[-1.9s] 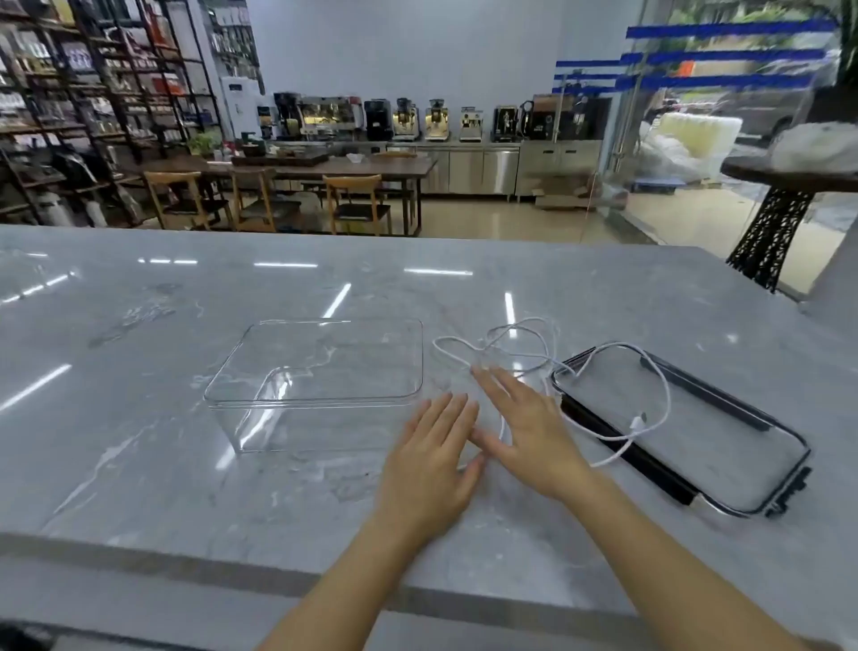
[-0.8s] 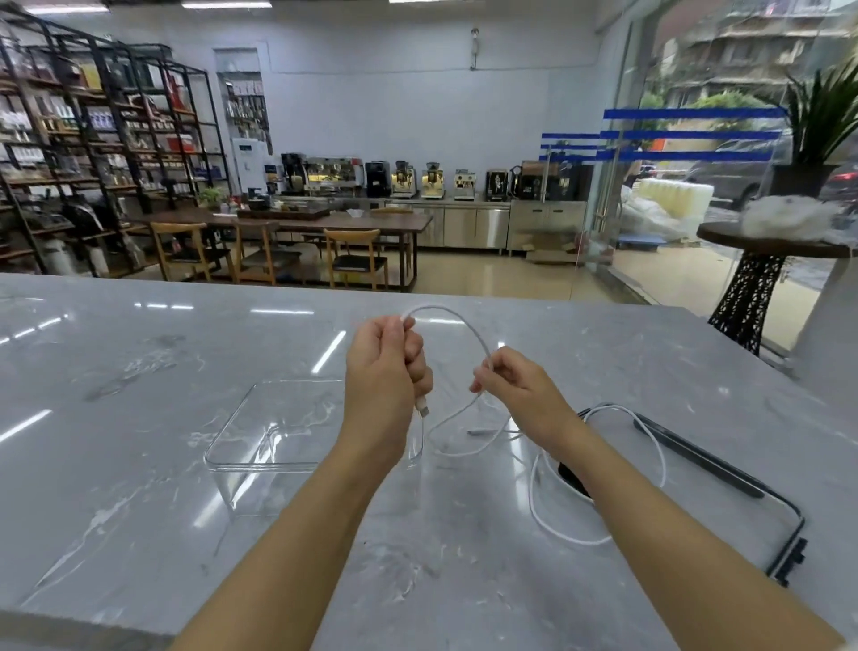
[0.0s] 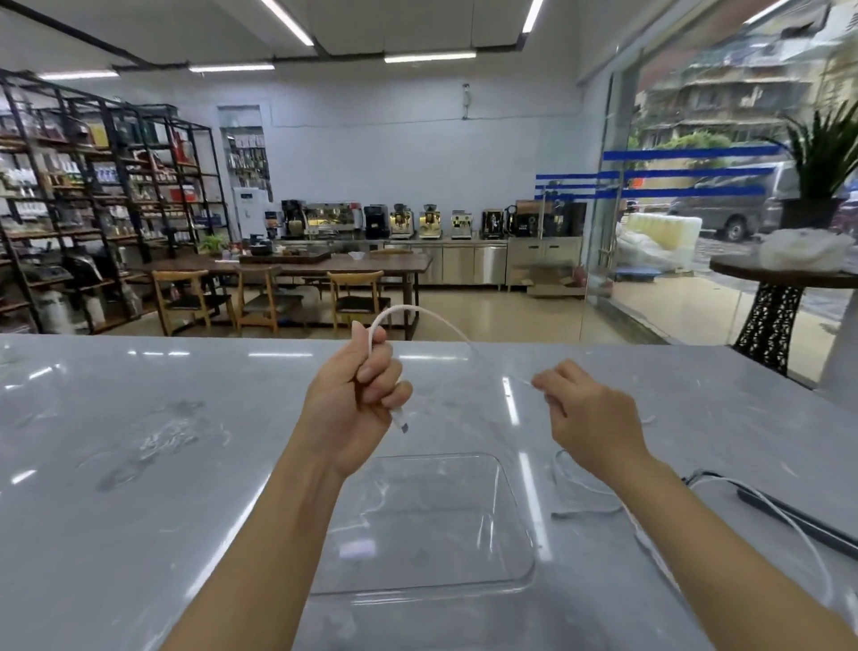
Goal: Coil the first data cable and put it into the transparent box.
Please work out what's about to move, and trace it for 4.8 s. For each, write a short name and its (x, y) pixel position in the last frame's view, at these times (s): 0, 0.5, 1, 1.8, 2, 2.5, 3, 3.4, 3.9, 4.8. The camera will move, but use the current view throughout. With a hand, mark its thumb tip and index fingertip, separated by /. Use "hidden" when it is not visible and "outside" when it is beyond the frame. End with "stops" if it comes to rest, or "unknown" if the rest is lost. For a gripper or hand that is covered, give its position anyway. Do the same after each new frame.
white data cable: (496, 365) (464, 431) (497, 379) (399, 366) (396, 407) (456, 419) (401, 337) (383, 286) (344, 280) (419, 308)
white data cable: (579, 477) (579, 477) (579, 477) (579, 477) (579, 477) (579, 477) (579, 477) (514, 468) (558, 452) (535, 430)
left hand: (363, 321)/(386, 338) (421, 350)/(433, 362) (469, 385)/(476, 400) (376, 317)/(386, 331) (393, 347)/(406, 367) (440, 380)/(459, 411) (366, 302)/(392, 311) (339, 245)/(352, 259) (305, 248)/(325, 250) (393, 258)/(405, 273)
right hand: (553, 402)/(539, 392) (490, 425)/(486, 430) (485, 360)/(497, 357) (468, 444)/(463, 438) (429, 447)/(432, 451) (446, 383)/(482, 373) (484, 364)/(493, 373) (485, 370)/(470, 382) (541, 385)/(542, 388) (531, 349)/(527, 340)

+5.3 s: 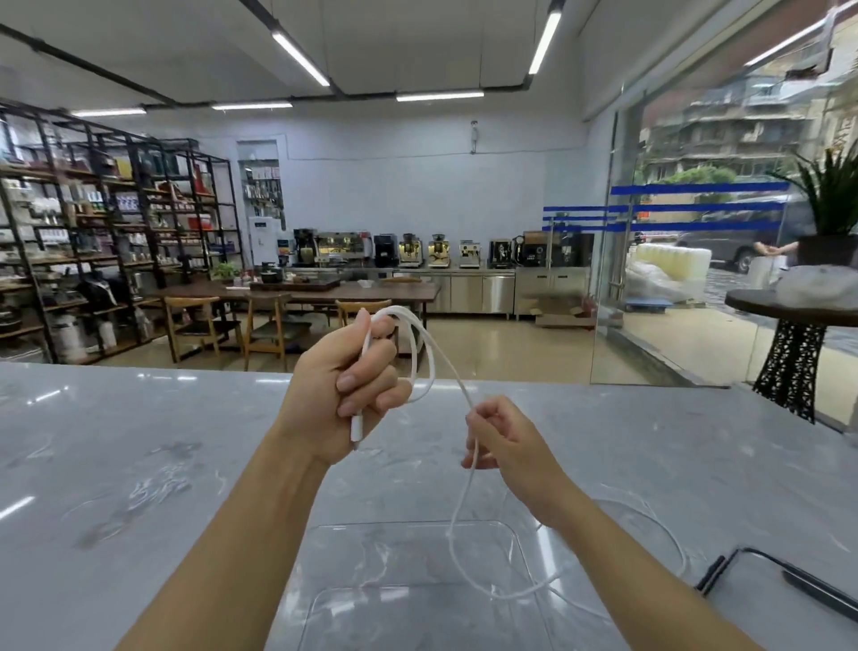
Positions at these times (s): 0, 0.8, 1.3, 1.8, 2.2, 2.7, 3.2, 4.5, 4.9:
white data cable: (416, 360) (366, 419) (428, 471) (439, 476) (429, 507) (433, 465) (472, 470) (480, 487) (477, 504)
left hand: (375, 308)/(389, 332) (359, 357)/(374, 384) (426, 435)/(427, 464) (410, 424)/(433, 464) (430, 459)/(429, 482) (405, 423)/(403, 444) (447, 434)/(437, 454) (457, 447)/(446, 466) (454, 463)/(440, 480)
right hand: (467, 413)/(468, 423) (404, 485)/(412, 485) (438, 421)/(427, 409) (448, 433)/(443, 461) (423, 463)/(431, 475) (468, 463)/(469, 471) (477, 452)/(481, 414) (509, 454)/(493, 460) (495, 469)/(477, 460)

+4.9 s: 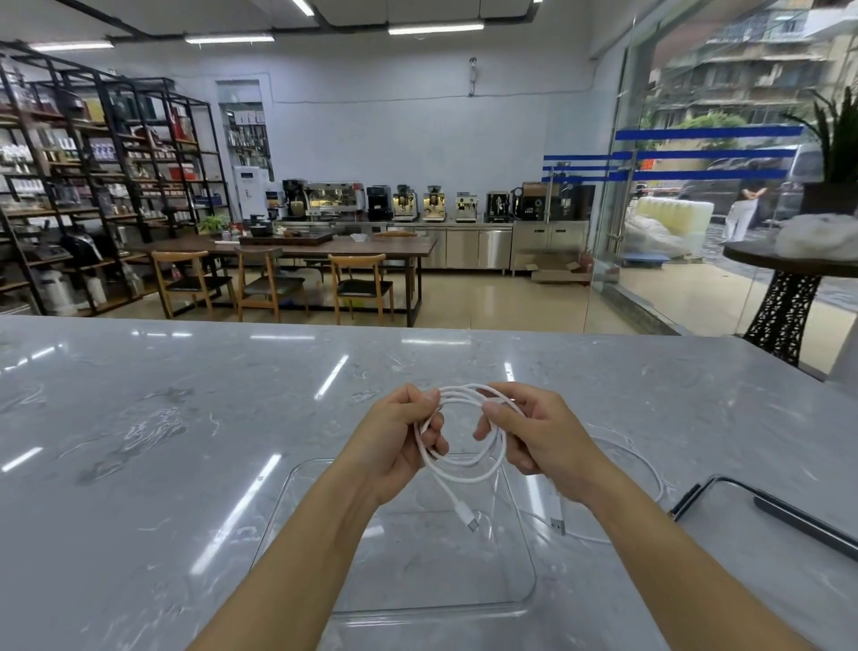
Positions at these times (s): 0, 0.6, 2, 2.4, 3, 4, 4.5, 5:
white data cable: (464, 434) (479, 432) (425, 506) (423, 476) (470, 489) (485, 488) (464, 505) (402, 527)
left hand: (442, 396)/(427, 411) (432, 453)/(443, 460) (423, 464)/(431, 475) (376, 446)/(400, 461) (425, 448)/(449, 475) (451, 454)/(467, 480) (444, 463)/(442, 465) (378, 497)/(373, 498)
right hand: (483, 401)/(464, 393) (507, 394)/(488, 402) (471, 490)/(441, 512) (484, 504)/(467, 480) (470, 477)/(471, 470) (504, 436)/(514, 453) (476, 475)/(483, 462) (419, 497)/(425, 492)

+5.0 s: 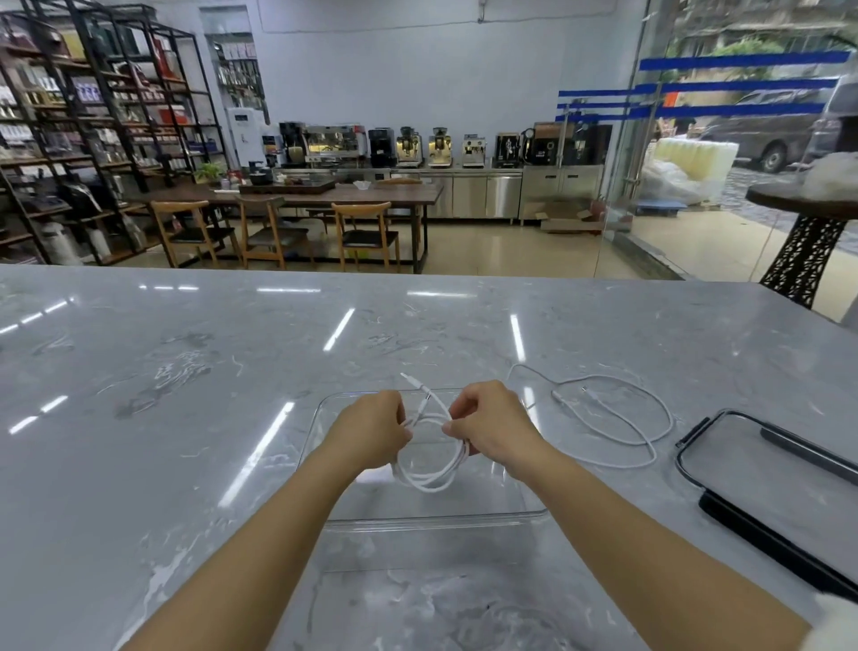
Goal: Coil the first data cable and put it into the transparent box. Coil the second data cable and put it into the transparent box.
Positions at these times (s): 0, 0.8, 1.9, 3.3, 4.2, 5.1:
white data cable: (430, 450) (381, 476) (410, 476) stops
white data cable: (603, 413) (603, 413) (583, 402) (628, 330) (531, 380) (506, 311)
left hand: (404, 426)/(399, 427) (361, 456)/(366, 444) (636, 416)/(612, 402) (631, 313)/(638, 333) (464, 260)/(506, 268) (491, 301)/(509, 330)
right hand: (443, 426)/(449, 421) (401, 456)/(401, 449) (636, 443)/(620, 416) (678, 271)/(697, 262) (570, 377)/(566, 380) (580, 365)/(571, 311)

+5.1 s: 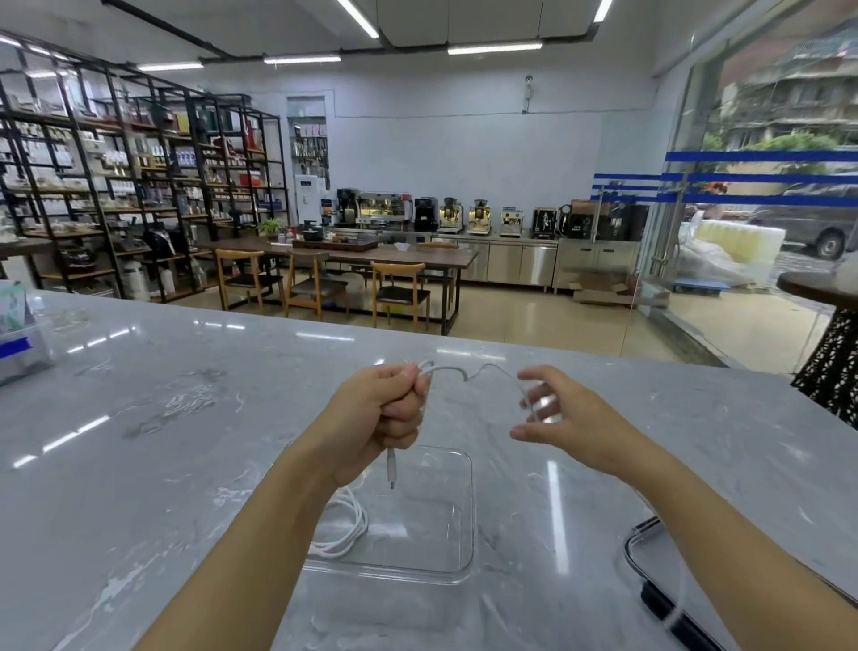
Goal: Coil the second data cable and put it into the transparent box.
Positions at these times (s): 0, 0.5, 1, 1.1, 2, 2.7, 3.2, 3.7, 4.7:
white data cable: (463, 376) (431, 385) (458, 354) (457, 349) (467, 390) (411, 387) (444, 434) (450, 440) (392, 429)
left hand: (417, 366)/(420, 392) (383, 341)/(388, 358) (383, 335)/(388, 349) (392, 331)/(398, 347) (447, 387)/(446, 418) (376, 337)/(398, 352) (450, 389)/(454, 420) (441, 395)/(444, 422) (389, 368)/(397, 394)
right hand: (507, 433)/(509, 382) (521, 444)/(526, 462) (560, 370)/(570, 374) (569, 355)/(573, 364) (561, 348)/(576, 390) (477, 477)/(477, 471) (451, 393)/(450, 396) (462, 384)/(464, 383) (431, 471)/(423, 474)

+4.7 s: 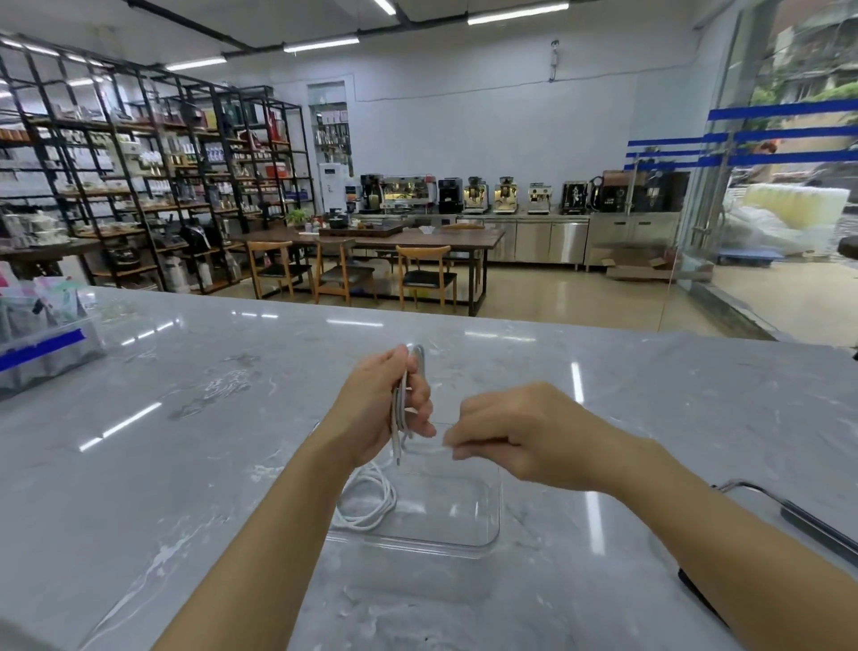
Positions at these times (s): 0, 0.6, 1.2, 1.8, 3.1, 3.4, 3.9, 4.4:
white data cable: (413, 405) (470, 430) (430, 416) (468, 428) (497, 444) (493, 449) (476, 447) (469, 440)
left hand: (409, 346)/(418, 371) (459, 371)/(452, 411) (400, 369)/(400, 398) (439, 382)/(437, 412) (461, 401)/(468, 428) (480, 441)/(466, 448) (440, 415)/(433, 413) (439, 414)/(455, 425)
right hand: (452, 446)/(445, 450) (458, 384)/(456, 402) (485, 403)/(495, 413) (474, 422)/(473, 394) (504, 408)/(524, 421) (496, 408)/(511, 430) (485, 414)/(501, 434) (516, 437)/(493, 434)

